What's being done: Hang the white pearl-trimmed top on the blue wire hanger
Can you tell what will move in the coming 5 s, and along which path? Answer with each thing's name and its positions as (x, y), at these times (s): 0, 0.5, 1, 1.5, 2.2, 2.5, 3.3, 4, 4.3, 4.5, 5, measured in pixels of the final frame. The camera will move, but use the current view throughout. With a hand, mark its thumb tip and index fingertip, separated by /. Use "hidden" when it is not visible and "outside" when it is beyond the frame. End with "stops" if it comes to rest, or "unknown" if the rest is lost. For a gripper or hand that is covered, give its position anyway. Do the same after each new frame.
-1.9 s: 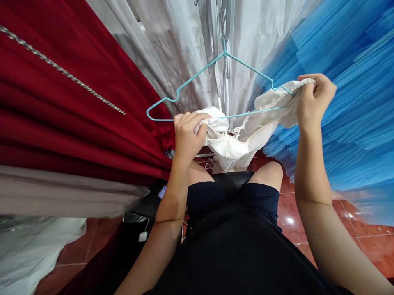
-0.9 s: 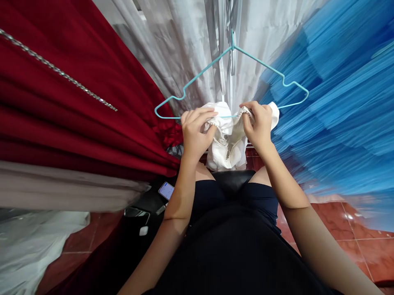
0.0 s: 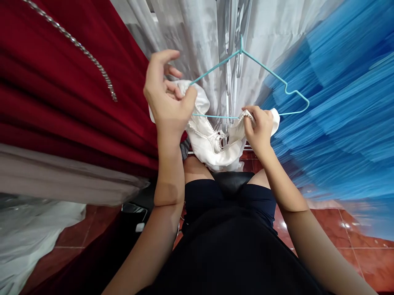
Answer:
white pearl-trimmed top: (219, 149) (225, 151) (240, 144) (238, 150) (233, 153) (234, 154) (226, 146) (229, 151) (231, 149) (233, 146) (235, 146)
left hand: (188, 89)/(178, 58) (227, 117)/(235, 121) (226, 119)/(235, 122) (227, 119)/(234, 120) (224, 122)/(230, 119) (224, 121)/(228, 118) (164, 93)/(173, 85) (208, 119)/(215, 114) (214, 122)/(223, 122) (214, 120)/(223, 119) (212, 119)/(221, 119)
right hand: (247, 117)/(241, 111) (251, 121)/(248, 115) (329, 104)/(340, 105) (283, 88)/(287, 89) (240, 119)/(240, 123) (240, 119)/(239, 123) (241, 116)/(240, 119) (238, 117)/(240, 121) (238, 120)/(238, 123) (262, 109)/(258, 104) (289, 91)/(285, 105)

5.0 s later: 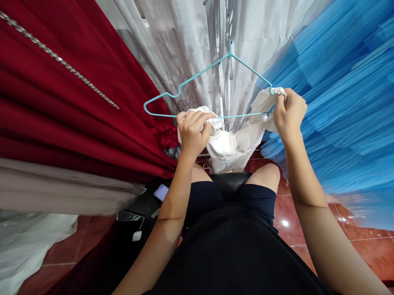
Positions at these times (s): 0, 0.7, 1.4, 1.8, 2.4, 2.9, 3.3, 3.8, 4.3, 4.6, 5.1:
white pearl-trimmed top: (231, 146) (235, 145) (230, 146) (223, 148) (212, 151) (222, 152) (231, 149) (236, 141) (235, 143) (231, 149) (223, 143)
left hand: (207, 121)/(216, 120) (207, 121)/(218, 120) (214, 120)/(223, 118) (191, 131)/(190, 124) (167, 77)/(144, 60) (222, 114)/(228, 116) (221, 118)/(228, 119) (222, 119)/(228, 120) (222, 118)/(227, 119) (222, 120)/(227, 121) (199, 110)/(190, 95)
right hand: (280, 91)/(277, 104) (301, 94)/(295, 98) (244, 116)/(237, 112) (238, 113)/(239, 118) (238, 117)/(238, 121) (239, 116)/(240, 121) (282, 109)/(286, 116) (295, 76)/(307, 85) (247, 99)/(250, 103) (233, 115)/(234, 117) (233, 118)/(235, 119)

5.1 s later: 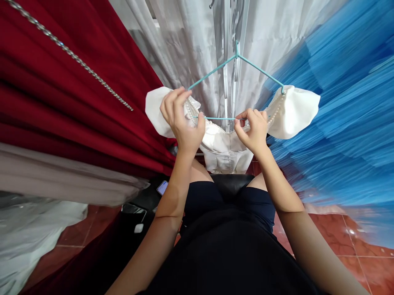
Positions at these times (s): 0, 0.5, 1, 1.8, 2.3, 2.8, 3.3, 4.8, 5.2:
white pearl-trimmed top: (224, 146) (223, 145) (223, 152) (233, 152) (236, 153) (243, 154) (227, 152) (224, 156) (225, 156)
left hand: (201, 112)/(193, 96) (162, 87)/(151, 78) (179, 133)/(179, 130) (209, 122)/(218, 122) (207, 122)/(217, 123) (212, 122)/(222, 122) (213, 126)/(220, 124) (218, 116)/(223, 115) (220, 121)/(225, 123)
right hand: (236, 121)/(237, 122) (239, 120)/(241, 121) (234, 120)/(237, 122) (268, 103)/(274, 91) (299, 94)/(288, 97) (318, 138)/(322, 131) (242, 123)/(239, 125) (245, 121)/(246, 123) (244, 122)/(245, 125)

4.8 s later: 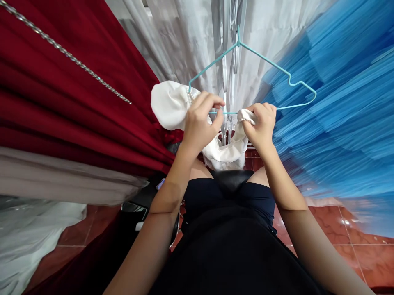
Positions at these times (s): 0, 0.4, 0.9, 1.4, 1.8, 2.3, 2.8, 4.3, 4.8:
blue wire hanger: (238, 79) (237, 80) (237, 80) (235, 80) (237, 80) (238, 80) (236, 82) (231, 81) (228, 81)
white pearl-trimmed top: (224, 152) (225, 152) (233, 149) (238, 140) (237, 140) (234, 140) (230, 147) (221, 146) (229, 149)
left hand: (217, 111)/(222, 109) (219, 116)/(224, 119) (219, 116)/(224, 118) (218, 117)/(225, 118) (217, 117)/(223, 120) (218, 116)/(224, 118) (218, 119)/(223, 121) (141, 103)/(145, 95) (210, 121)/(218, 116)
right hand: (245, 116)/(246, 118) (244, 116)/(246, 120) (302, 114)/(303, 110) (321, 75)/(320, 68) (313, 76)/(317, 74) (286, 89)/(282, 82) (234, 114)/(236, 117) (231, 112)/(232, 118) (229, 115)/(229, 119)

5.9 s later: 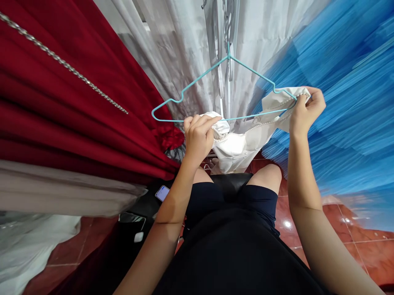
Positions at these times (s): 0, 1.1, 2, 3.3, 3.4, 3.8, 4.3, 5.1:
white pearl-trimmed top: (238, 145) (217, 155) (209, 152) (233, 148) (234, 144) (235, 143) (232, 147) (228, 145)
left hand: (209, 127)/(223, 119) (176, 137)/(165, 128) (132, 98)/(124, 75) (226, 116)/(233, 115) (227, 117)/(233, 116) (226, 117)/(233, 119) (227, 117)/(232, 119) (206, 113)/(209, 108)
right hand: (308, 87)/(297, 90) (241, 118)/(242, 120) (241, 122)/(244, 122) (289, 114)/(295, 113) (298, 106)/(307, 104) (307, 89)/(313, 93) (266, 91)/(273, 85) (241, 119)/(237, 119)

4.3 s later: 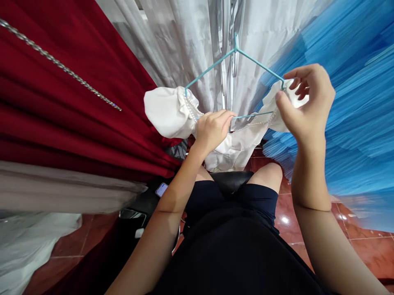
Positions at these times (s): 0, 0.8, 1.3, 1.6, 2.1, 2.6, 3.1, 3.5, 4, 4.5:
white pearl-trimmed top: (235, 147) (231, 145) (225, 144) (224, 144) (222, 149) (232, 151) (235, 150) (239, 148) (237, 154) (226, 151)
left hand: (230, 116)/(235, 117) (208, 112)/(212, 106) (177, 98)/(182, 88) (155, 90)/(167, 84) (158, 130)/(164, 125) (208, 120)/(213, 120) (207, 123)/(212, 121) (208, 123)/(214, 122) (214, 123)/(221, 120) (195, 143)/(200, 135)
right hand: (274, 89)/(281, 82) (245, 118)/(240, 118) (246, 119)/(240, 119) (246, 118)/(241, 118) (248, 118)/(236, 117) (253, 116)/(249, 103) (283, 97)/(278, 82) (320, 83)/(305, 85) (271, 122)/(270, 109) (249, 116)/(244, 116)

